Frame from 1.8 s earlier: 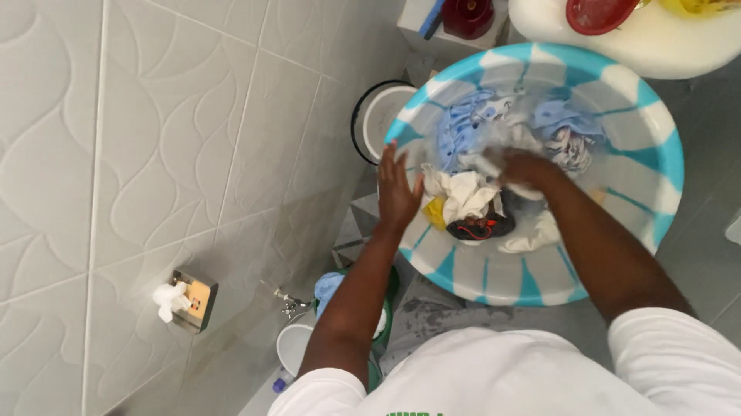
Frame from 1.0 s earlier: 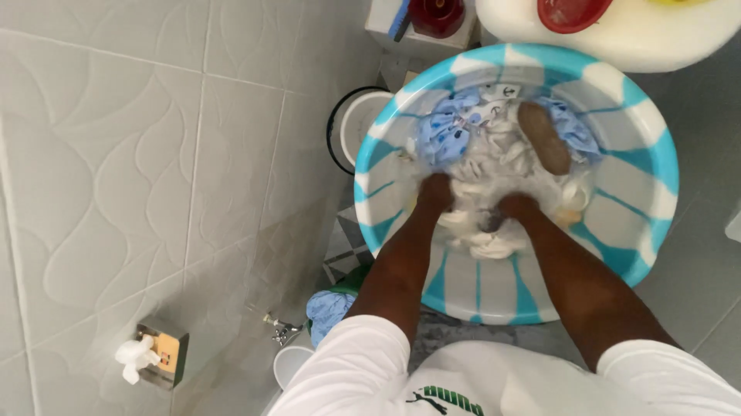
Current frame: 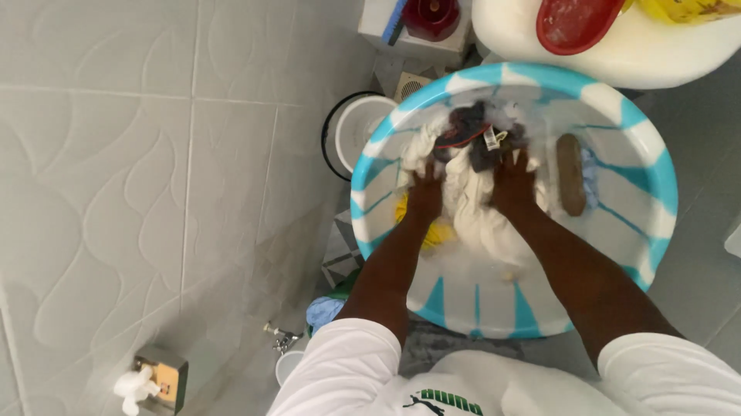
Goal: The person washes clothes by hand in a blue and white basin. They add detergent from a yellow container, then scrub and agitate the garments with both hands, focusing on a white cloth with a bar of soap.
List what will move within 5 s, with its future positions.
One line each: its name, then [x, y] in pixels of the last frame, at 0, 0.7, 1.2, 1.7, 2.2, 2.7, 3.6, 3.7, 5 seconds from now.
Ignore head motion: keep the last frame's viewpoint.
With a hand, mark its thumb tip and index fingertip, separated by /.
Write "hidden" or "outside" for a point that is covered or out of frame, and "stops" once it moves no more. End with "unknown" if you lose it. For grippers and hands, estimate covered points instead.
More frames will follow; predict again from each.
white cloth: [477, 208] [479, 185] [463, 169] [463, 169] [457, 146] [501, 153] [512, 206] [516, 206] [476, 165]
bar of soap: [507, 275] hidden hidden [503, 226] [522, 206] [545, 182] [563, 209] [578, 220] [499, 222]
dark garment with red trim: [475, 133] [507, 130] stops
yellow cloth: [424, 225] [424, 225] [427, 223] [440, 225] [440, 198] [463, 181] [497, 262] [494, 260] [444, 242]
left hand: [441, 210]/[442, 169] [487, 264]/[458, 219] [450, 241]/[423, 204] [443, 228]/[428, 212] [457, 196]/[466, 171] [437, 189]/[448, 154] [478, 260]/[490, 241] [474, 261]/[486, 241] [448, 191]/[470, 163]
right hand: [486, 203]/[501, 155] [497, 161]/[502, 160] [485, 276]/[484, 262] [492, 233]/[489, 219] [484, 191]/[483, 177] [522, 177]/[533, 163] [538, 216]/[545, 203] [552, 225]/[561, 210] [497, 228]/[493, 213]

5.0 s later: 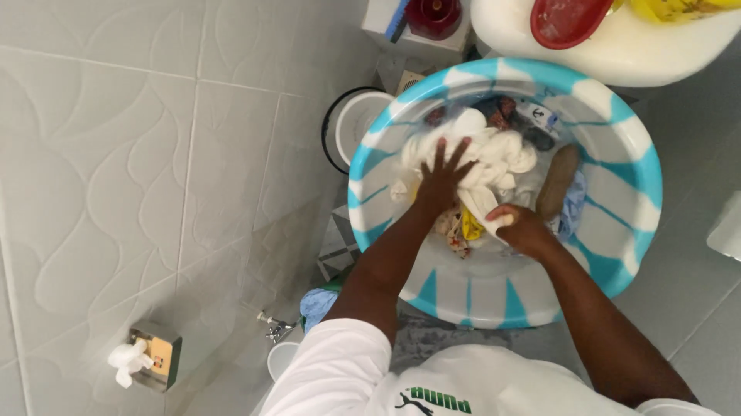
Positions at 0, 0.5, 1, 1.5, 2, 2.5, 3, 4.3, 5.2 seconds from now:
white cloth: [480, 164] [487, 162] [513, 176] [496, 198] [494, 193] [527, 231] [490, 218] [510, 216] [521, 272]
bar of soap: [502, 220] [507, 217] [512, 213] [521, 176] [521, 193] [521, 210] [521, 229] [528, 204] [531, 292]
left hand: [452, 189]/[474, 162] [468, 178]/[461, 162] [476, 200]/[481, 192] [485, 212]/[498, 215] [490, 200]/[491, 191] [520, 242]/[521, 238] [492, 215]/[503, 208] [493, 207]/[512, 206] [492, 244]/[513, 223]
right hand: [500, 227]/[495, 213] [509, 172]/[511, 157] [488, 216]/[500, 207] [494, 198]/[495, 178] [505, 182]/[503, 191] [491, 198]/[482, 191] [493, 233]/[511, 223] [509, 210]/[520, 195] [528, 309]/[517, 286]

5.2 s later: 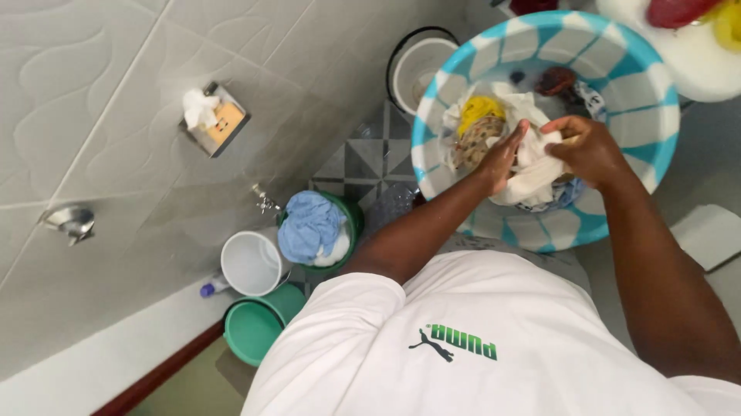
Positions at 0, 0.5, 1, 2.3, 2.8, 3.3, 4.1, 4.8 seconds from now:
white cloth: [530, 159] [534, 148] [535, 150] [525, 138] [522, 131] [520, 144] [513, 145] [521, 152]
bar of soap: [552, 138] [569, 119] [571, 116] [543, 88] [551, 81] hidden hidden [546, 100]
left hand: [521, 128]/[531, 137] [538, 110]/[547, 127] [545, 105]/[558, 115] [526, 101]/[532, 112] [511, 89]/[519, 109] [516, 99]/[530, 103] [498, 110]/[509, 121] [490, 108]/[506, 123]
right hand: [544, 151]/[542, 135] [554, 120]/[563, 114] [553, 106]/[554, 109] [521, 99]/[528, 92] [528, 92]/[534, 89] [511, 111]/[511, 112] [515, 109]/[512, 115] [531, 123]/[528, 106]

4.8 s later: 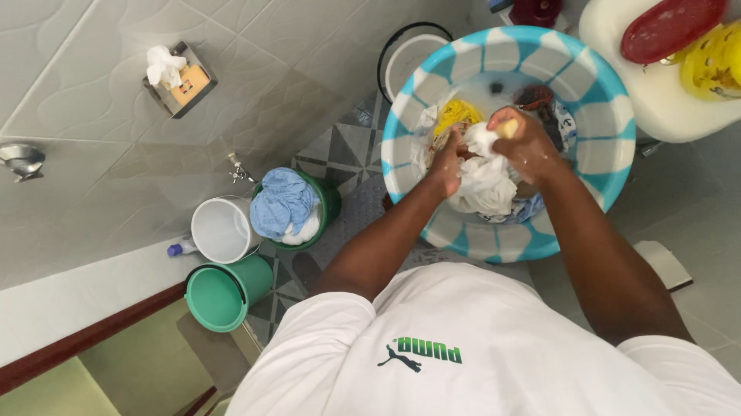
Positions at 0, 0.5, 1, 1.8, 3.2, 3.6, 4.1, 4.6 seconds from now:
white cloth: [484, 173] [488, 176] [482, 168] [486, 171] [491, 155] [488, 141] [479, 153] [472, 168]
bar of soap: [507, 127] [513, 126] [504, 135] hidden [527, 107] [473, 169] [480, 159] [488, 149]
left hand: [460, 126]/[476, 141] [492, 113]/[502, 123] [468, 136]/[482, 145] [491, 143]/[497, 147] [483, 126]/[486, 119] [471, 139]/[484, 154] [484, 140]/[490, 149] [478, 124]/[485, 124]
right hand: [491, 148]/[490, 131] [501, 113]/[506, 122] [483, 147]/[488, 134] [487, 126]/[480, 130] [511, 114]/[508, 109] [464, 169]/[473, 161] [487, 131]/[479, 139] [474, 141]/[490, 137]

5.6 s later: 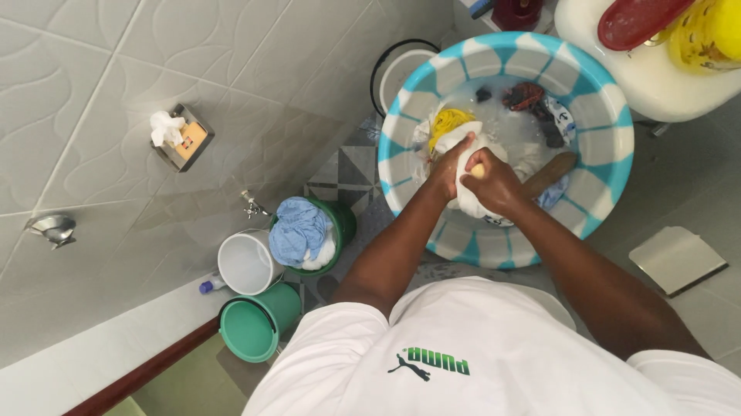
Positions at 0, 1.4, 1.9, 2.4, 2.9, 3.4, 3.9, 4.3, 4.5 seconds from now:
white cloth: [469, 173] [493, 175] [483, 157] [490, 166] [483, 166] [470, 149] [476, 167] [470, 145] [462, 163]
bar of soap: [477, 171] hidden [488, 146] [493, 132] [499, 118] [496, 155] [478, 150] [467, 165] [478, 130]
left hand: [468, 135]/[481, 141] [502, 180]/[495, 164] [474, 139]/[485, 144] [486, 147]/[494, 141] [471, 127]/[474, 141] [478, 144]/[488, 152] [462, 137]/[474, 134] [463, 134]/[483, 137] [465, 136]/[485, 138]
right hand: [467, 172]/[475, 162] [500, 140]/[490, 142] [474, 139]/[488, 141] [491, 113]/[496, 118] [484, 136]/[489, 118] [483, 146]/[489, 149] [474, 165]/[473, 150] [454, 165]/[468, 152] [464, 135]/[480, 123]

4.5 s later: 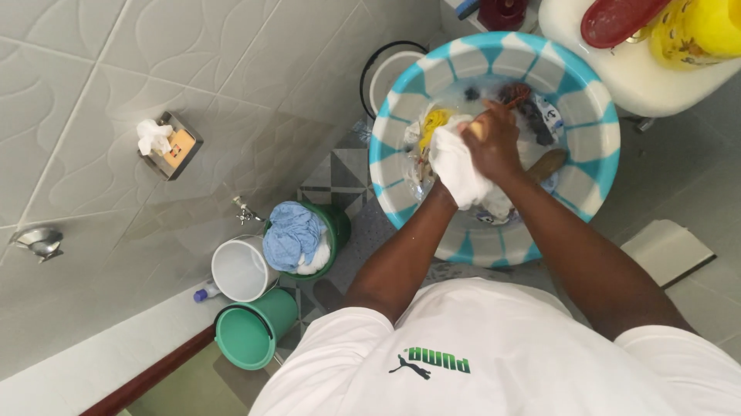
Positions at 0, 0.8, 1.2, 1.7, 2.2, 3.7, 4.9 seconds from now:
bar of soap: [475, 131] [499, 109] [487, 141] hidden hidden [470, 161] hidden
left hand: [462, 137]/[482, 139] [468, 144]/[486, 146] [474, 149]/[489, 149] [491, 172]/[490, 173] [497, 194]/[495, 187] [466, 131]/[473, 132] [477, 139]/[482, 157]
right hand: [461, 135]/[476, 123] [484, 126]/[491, 112] [475, 143]/[476, 137] [476, 149]/[469, 157] [474, 153]/[460, 155] [454, 154]/[465, 155] [484, 135]/[483, 144]

